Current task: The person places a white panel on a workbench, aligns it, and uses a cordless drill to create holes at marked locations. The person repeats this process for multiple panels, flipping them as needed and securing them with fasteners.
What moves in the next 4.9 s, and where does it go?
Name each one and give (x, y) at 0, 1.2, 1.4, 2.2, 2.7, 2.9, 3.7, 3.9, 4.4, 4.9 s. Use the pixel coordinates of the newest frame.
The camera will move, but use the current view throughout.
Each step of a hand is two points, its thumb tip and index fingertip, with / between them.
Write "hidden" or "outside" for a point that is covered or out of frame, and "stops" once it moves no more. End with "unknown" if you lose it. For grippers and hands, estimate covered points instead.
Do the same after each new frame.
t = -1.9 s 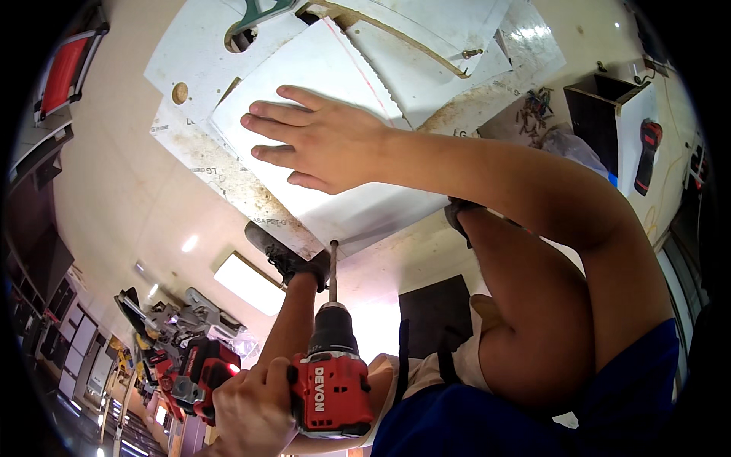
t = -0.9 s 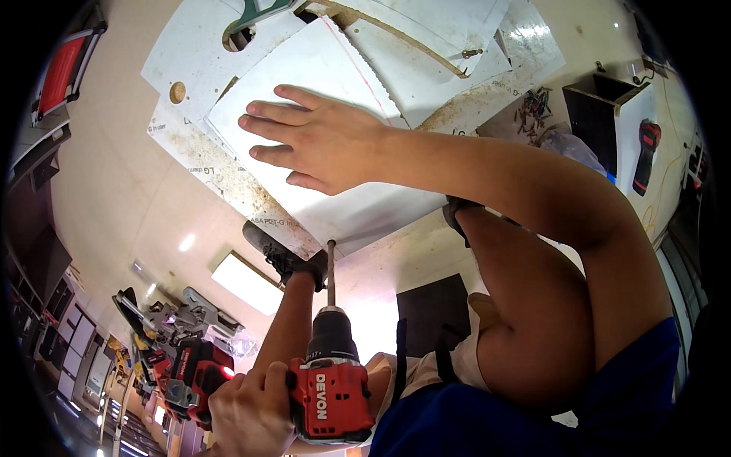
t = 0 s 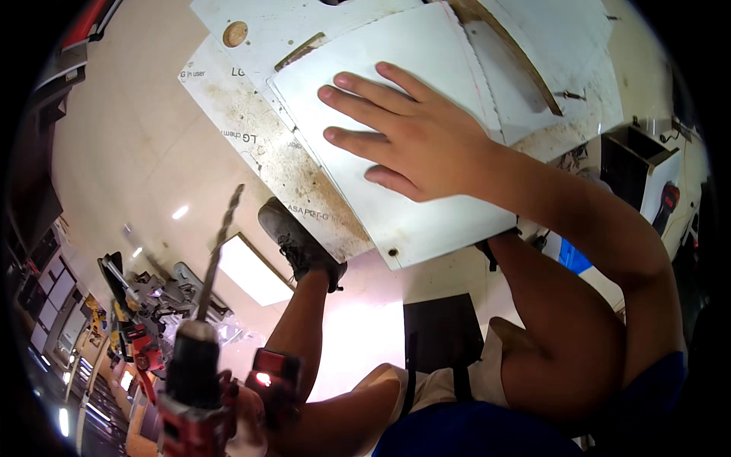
large red cordless drill with long bit: (196, 411) (189, 387) (159, 373) (180, 262) (128, 250) (152, 236) (253, 189) stops
white panel with corner hole: (394, 137) (394, 137) (402, 133) (436, 149) (344, 247) (317, 235) (287, 242) (273, 245) (271, 229) (267, 251)
small red and black cordless driver: (667, 206) (667, 206) (667, 206) (667, 206) (667, 206) (667, 206) (667, 206) (667, 206) (685, 234) (661, 199)
left hand: (236, 420)/(214, 384) (217, 392)/(219, 365) (193, 348)/(200, 318) (201, 211)/(187, 191) (283, 375)/(269, 295) (255, 340)/(256, 296) (249, 362)/(235, 323) (222, 377)/(205, 348) (240, 336)/(219, 322) (246, 374)/(225, 354)
right hand: (374, 170)/(335, 136) (535, 221)/(544, 208) (499, 231)/(488, 213) (536, 252)/(522, 237) (534, 294)/(513, 268) (516, 277)/(505, 255) (569, 77)/(576, 62) (636, 149)/(668, 147) (673, 234)/(678, 237) (647, 212)/(660, 209)

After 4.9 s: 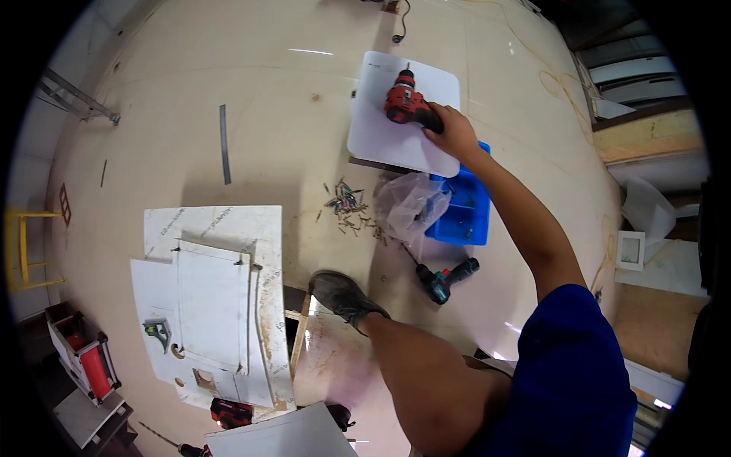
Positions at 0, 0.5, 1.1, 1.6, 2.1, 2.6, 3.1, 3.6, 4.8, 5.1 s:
white panel with corner hole: (286, 438) (280, 437) outside outside outside (278, 454) (287, 433) (361, 389) outside outside
clear plastic bag: (411, 207) (408, 207) (389, 237) stops
right hand: (426, 130)/(429, 104) (401, 253)/(397, 244) (415, 322)/(403, 300) (461, 315)/(451, 320) (492, 292)/(466, 265) (387, 240)/(376, 231) (535, 202)/(519, 210) (495, 265)/(478, 267) (247, 357)/(238, 345) (235, 336)/(231, 330)

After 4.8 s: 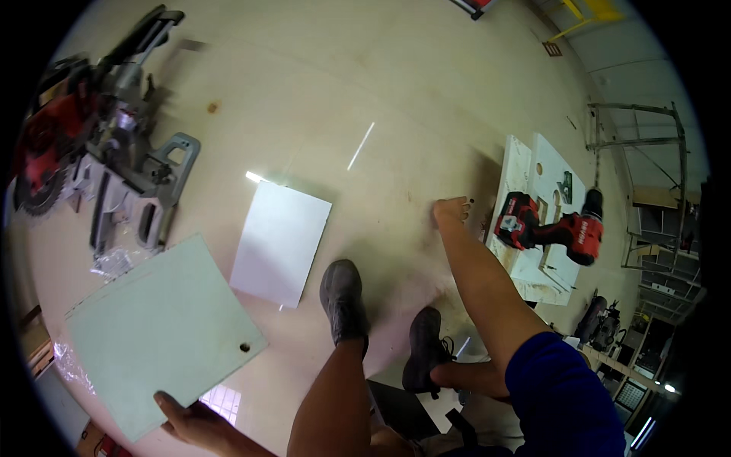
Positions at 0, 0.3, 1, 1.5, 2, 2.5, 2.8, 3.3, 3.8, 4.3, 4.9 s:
white panel with corner hole: (162, 334) (176, 307) hidden (620, 241) (588, 214) (591, 208) (592, 219) (594, 217) (586, 213) (587, 222) (580, 219)
small metal cam lock fastener: hidden hidden hidden (571, 338) (547, 305) (543, 306) (541, 306) hidden hidden hidden hidden
left hand: (154, 394)/(147, 382) (152, 359)/(143, 352) unknown
right hand: (444, 202)/(463, 201) (461, 197)/(467, 195) (546, 397)/(538, 383) (573, 337)/(573, 331) (549, 305)/(546, 301) (544, 306)/(541, 303) (542, 308)/(539, 305) (558, 301)/(559, 298) (546, 272)/(548, 273) (539, 276)/(543, 277) (536, 280)/(541, 279)

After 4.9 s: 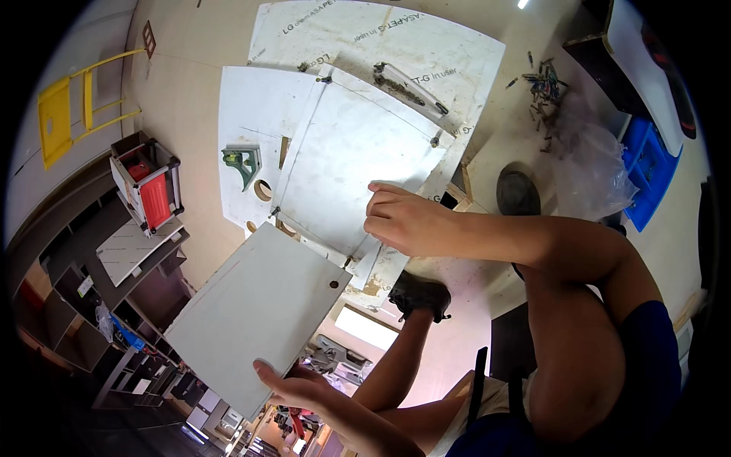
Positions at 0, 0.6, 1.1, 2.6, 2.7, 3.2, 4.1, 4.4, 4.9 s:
white panel with corner bolts: (360, 160) (360, 160) (359, 161) (364, 173) stops

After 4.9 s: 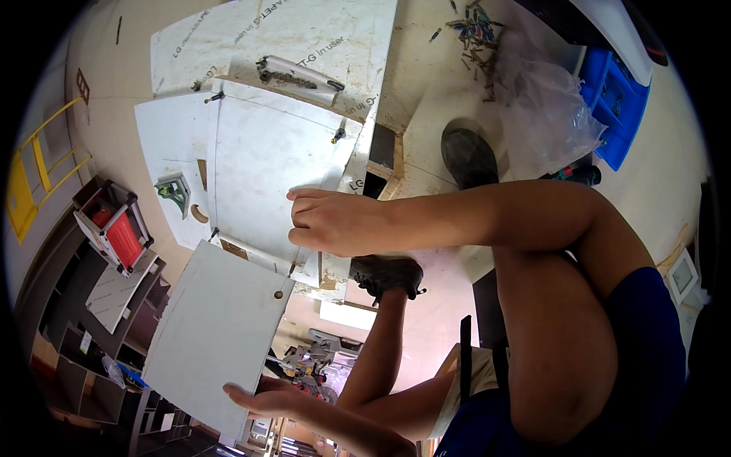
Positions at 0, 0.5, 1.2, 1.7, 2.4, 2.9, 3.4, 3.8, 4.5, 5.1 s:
white panel with corner bolts: (281, 174) (283, 172) (284, 161) (294, 159) (298, 154) stops
left hand: (222, 388)/(222, 373) (224, 383)/(220, 372) (234, 364)/(227, 367) (239, 366)/(233, 369) unknown
right hand: (317, 238)/(313, 236) (316, 236)/(314, 234) (307, 259)/(309, 251) (306, 269)/(302, 268) (307, 272)/(301, 272) (307, 272)/(302, 270) (304, 275)/(305, 271) (306, 277)/(305, 272) (303, 267)/(307, 262) (296, 263)/(302, 257)

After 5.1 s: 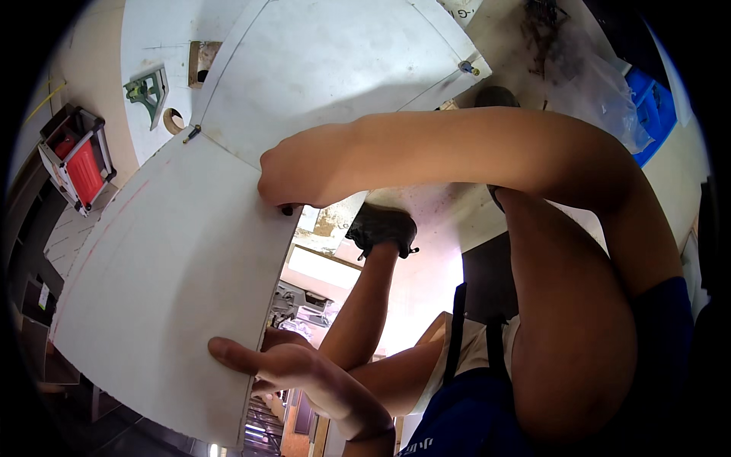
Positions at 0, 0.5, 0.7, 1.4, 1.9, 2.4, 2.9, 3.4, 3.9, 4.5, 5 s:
large red cordless drill with long bit: hidden hidden hidden hidden (251, 214) (251, 214) (251, 214) (251, 214) (251, 214) (222, 179) (348, 210)
white panel with corner hole: (177, 286) (177, 285) (178, 282) (184, 305) (206, 311) (210, 318) (216, 307) (230, 365) (273, 355) (253, 356) (273, 282)
small metal cam lock fastener: (287, 210) (287, 212) (290, 212) (259, 192) (278, 148) (284, 133) (301, 137) (301, 137) (301, 137) (301, 137) hidden
left hand: (208, 335)/(188, 345) (208, 334)/(186, 344) (207, 336)/(187, 341) (207, 394)/(197, 372) (219, 420)/(209, 392) (228, 423)/(218, 396) (228, 387)/(219, 363) (254, 433)/(243, 408) (282, 401)/(272, 379) (272, 385)/(260, 367) (247, 313)/(257, 291)
right hand: (297, 194)/(306, 186) (305, 198)/(306, 192) (310, 203)/(312, 195) (276, 200)/(283, 182) (316, 147)/(307, 134) (337, 142)/(324, 130) (355, 168)/(337, 165) (431, 49)/(410, 37) (437, 50)/(413, 38) (238, 244)/(185, 214) (356, 314)/(337, 298)

